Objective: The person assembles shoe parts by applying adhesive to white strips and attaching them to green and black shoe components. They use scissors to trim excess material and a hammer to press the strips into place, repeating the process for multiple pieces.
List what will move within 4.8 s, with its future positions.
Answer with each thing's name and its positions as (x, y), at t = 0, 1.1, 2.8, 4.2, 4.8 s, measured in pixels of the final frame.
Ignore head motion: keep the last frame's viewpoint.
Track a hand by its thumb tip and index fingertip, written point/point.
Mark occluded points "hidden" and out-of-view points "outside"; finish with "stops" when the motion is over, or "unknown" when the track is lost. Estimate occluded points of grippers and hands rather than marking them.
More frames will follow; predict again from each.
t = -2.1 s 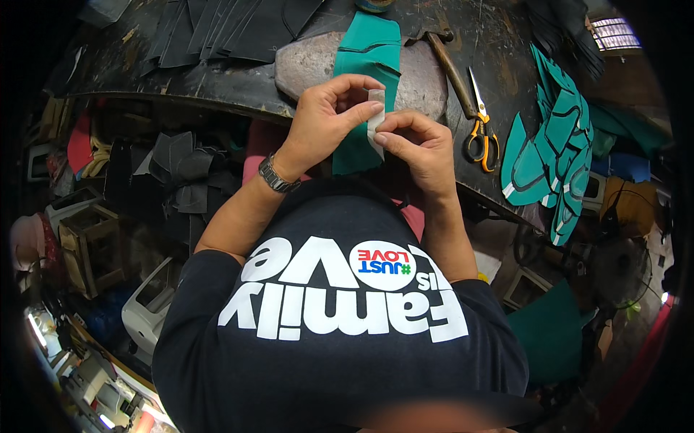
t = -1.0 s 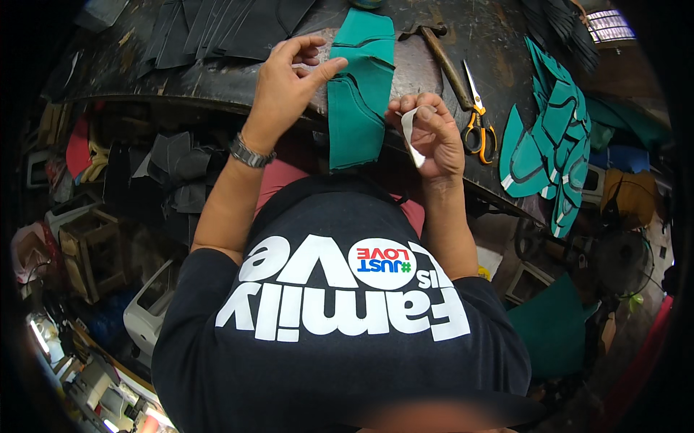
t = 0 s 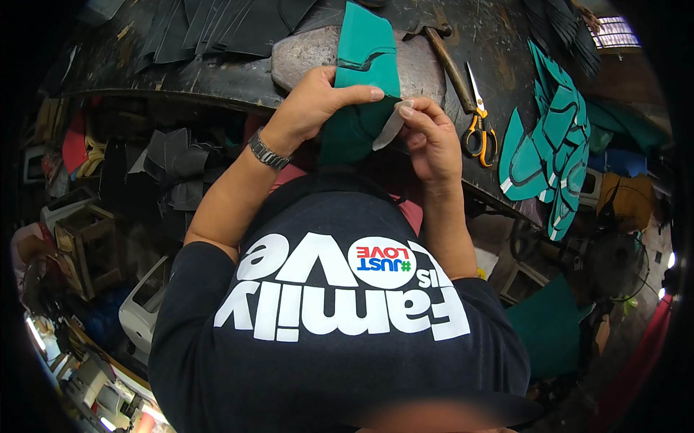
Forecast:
white tape strip: (390, 128) (409, 116) (369, 78) stops
left hand: (376, 93)/(377, 85) (359, 84)/(350, 26) (360, 96)/(361, 72) stops
right hand: (407, 112)/(407, 105) (407, 93)/(405, 85) (375, 79)/(384, 72) (385, 85)/(385, 80) (397, 105)/(383, 87)

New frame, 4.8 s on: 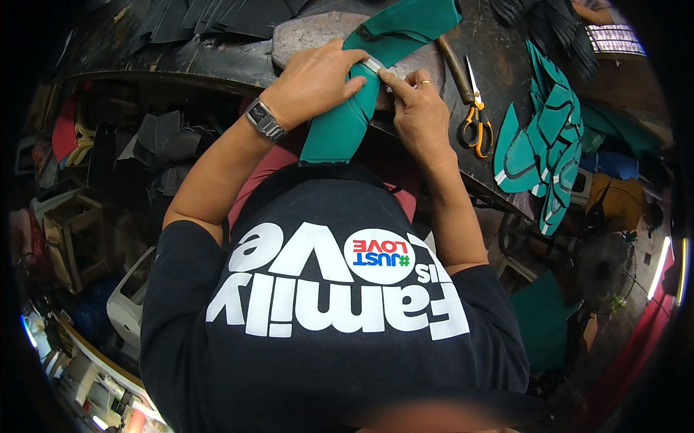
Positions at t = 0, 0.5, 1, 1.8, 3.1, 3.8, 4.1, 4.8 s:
green and black shoe upper: (367, 71) (361, 54) (357, 59) (364, 65) (358, 64) (351, 64) (371, 66) (400, 33)
white tape strip: (374, 66) (373, 66) (373, 66) (373, 66) (373, 66) (373, 66) (385, 65) (405, 21)
wooden-handled hammer: (454, 65) (445, 39) (404, 69) (414, 61) (411, 66) (455, 60) (452, 25) (443, 27)
left hand: (361, 81)/(362, 57) (351, 67)/(358, 24) (353, 68)/(368, 24) (358, 71)/(375, 29) (348, 72)/(363, 18) (322, 47)/(346, 19) (343, 64)/(360, 59) (386, 45)/(395, 34)
right hand: (396, 93)/(383, 74) (451, 55)/(452, 35) (412, 95)/(417, 58) (423, 100)/(425, 61) (402, 98)/(407, 60) (446, 86)/(453, 60) (451, 39)/(457, 19) (468, 134)/(481, 114)

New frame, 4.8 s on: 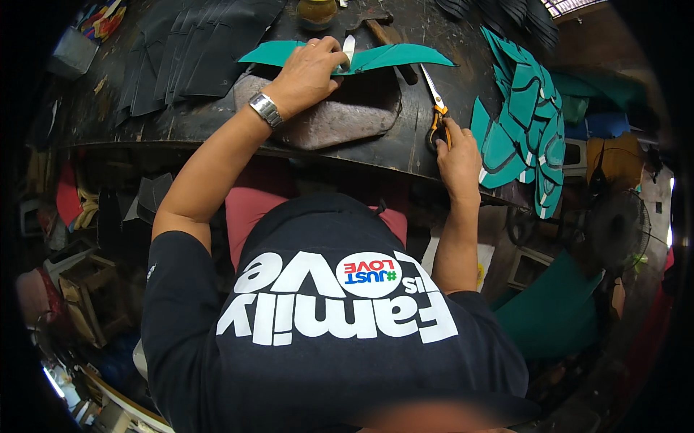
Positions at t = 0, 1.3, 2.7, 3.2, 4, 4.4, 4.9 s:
green and black shoe upper: (349, 61) (299, 65) (240, 38) (233, 44) stops
green and black shoe upper: hidden hidden hidden hidden (553, 80) (362, 75) (340, 166)
orange-handled scissors: (439, 110) (352, 116) (414, 100) (447, 109) stops
left hand: (339, 76)/(344, 63) (305, 72)/(297, 50) (248, 26)/(238, 6) (296, 71)/(294, 43) (306, 84)/(303, 62) (273, 93)/(281, 71) (318, 181)/(329, 171)
right hand: (440, 140)/(448, 118) (354, 143)/(347, 118) (407, 126)/(416, 101) (441, 128)/(447, 119) (539, 67)/(571, 80) (422, 145)/(416, 65) (390, 176)/(337, 147)

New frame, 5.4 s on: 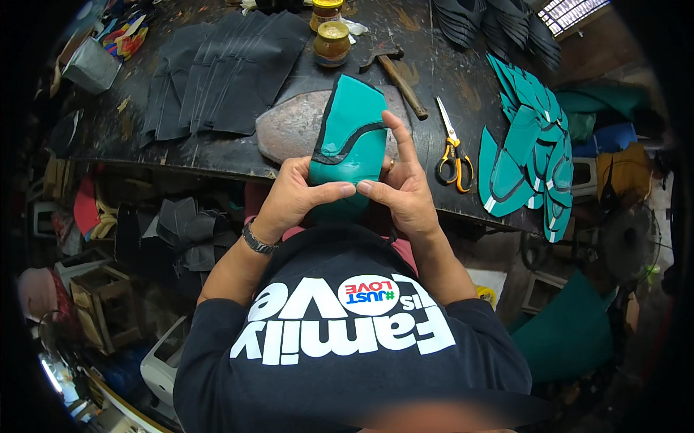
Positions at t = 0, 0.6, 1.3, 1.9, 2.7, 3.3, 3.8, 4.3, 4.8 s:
green and black shoe upper: (347, 157) (322, 137) (307, 134) (330, 128) (330, 127) (336, 124) (336, 128) stops
white tape strip: hidden hidden (356, 94) (364, 134) (353, 129) (335, 114) (331, 117) (337, 117) (339, 121)
left hand: (346, 187)/(351, 173) (315, 145)/(312, 124) (300, 131)/(279, 85) (327, 130)/(326, 99) (336, 133)/(328, 115) (337, 137)/(330, 92) (337, 138)/(330, 103) (337, 139)/(330, 115) (336, 143)/(329, 113)
right hand: (359, 187)/(382, 116) (345, 159)/(361, 99) (364, 91)/(350, 86) (369, 127)/(368, 123) (362, 125)/(361, 124) (342, 109)/(344, 115) (338, 113)/(344, 114) (342, 111)/(344, 110) (349, 124)/(351, 121)

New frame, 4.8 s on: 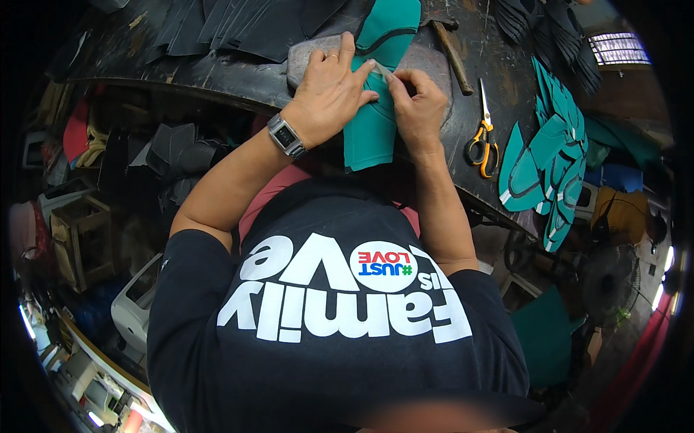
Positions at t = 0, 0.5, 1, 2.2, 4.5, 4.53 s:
green and black shoe upper: (376, 80) (377, 82) (378, 78) (384, 102) (394, 107) (394, 107)
white tape strip: (383, 70) (384, 69) (391, 94) stops
wooden-handled hammer: (451, 54) (451, 54) (451, 54) (455, 85) (465, 86) (470, 80)
left hand: (371, 93)/(371, 61) (372, 94)/(370, 60) (372, 84)/(373, 48) (374, 96)/(384, 43) (353, 92)/(382, 74) (354, 99)/(383, 85)
right hand: (391, 77)/(393, 75) (399, 70)/(401, 72) (421, 60)/(424, 53) (437, 109)/(443, 84) (452, 99)/(454, 86) (461, 86)/(464, 74)

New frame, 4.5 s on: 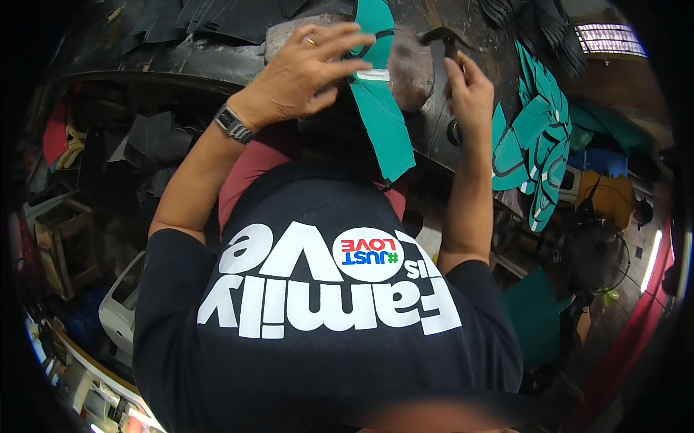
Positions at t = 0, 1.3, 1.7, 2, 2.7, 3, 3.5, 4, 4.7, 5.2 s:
green and black shoe upper: (375, 84) (352, 69) (348, 54) (342, 53) (333, 50) (308, 44) (299, 41) (302, 47) outside outside
white tape strip: (373, 75) (391, 65) (384, 47) (381, 44) (364, 35) (357, 31) stops
wooden-handled hammer: (452, 58) (471, 50) stops
orange-handled scissors: hidden (457, 103) (384, 118) (383, 115) (388, 116) (380, 142) (375, 137) (366, 131) (460, 69) (450, 61)
left hand: (333, 78)/(363, 63) (366, 64)/(365, 46) (357, 59)/(353, 36) (353, 60)/(349, 35) (342, 45)/(337, 24) (313, 22)/(304, 4) (300, 21)/(288, 5) (304, 31)/(291, 12) outside (385, 3)/outside
right hand: (442, 65)/(446, 54) (457, 124)/(469, 100) (380, 152)/(377, 118) (383, 147)/(374, 115) (379, 151)/(384, 119) (372, 183)/(375, 137) (361, 177)/(370, 134) (352, 169)/(364, 129) (440, 81)/(457, 70) (435, 85)/(452, 69)

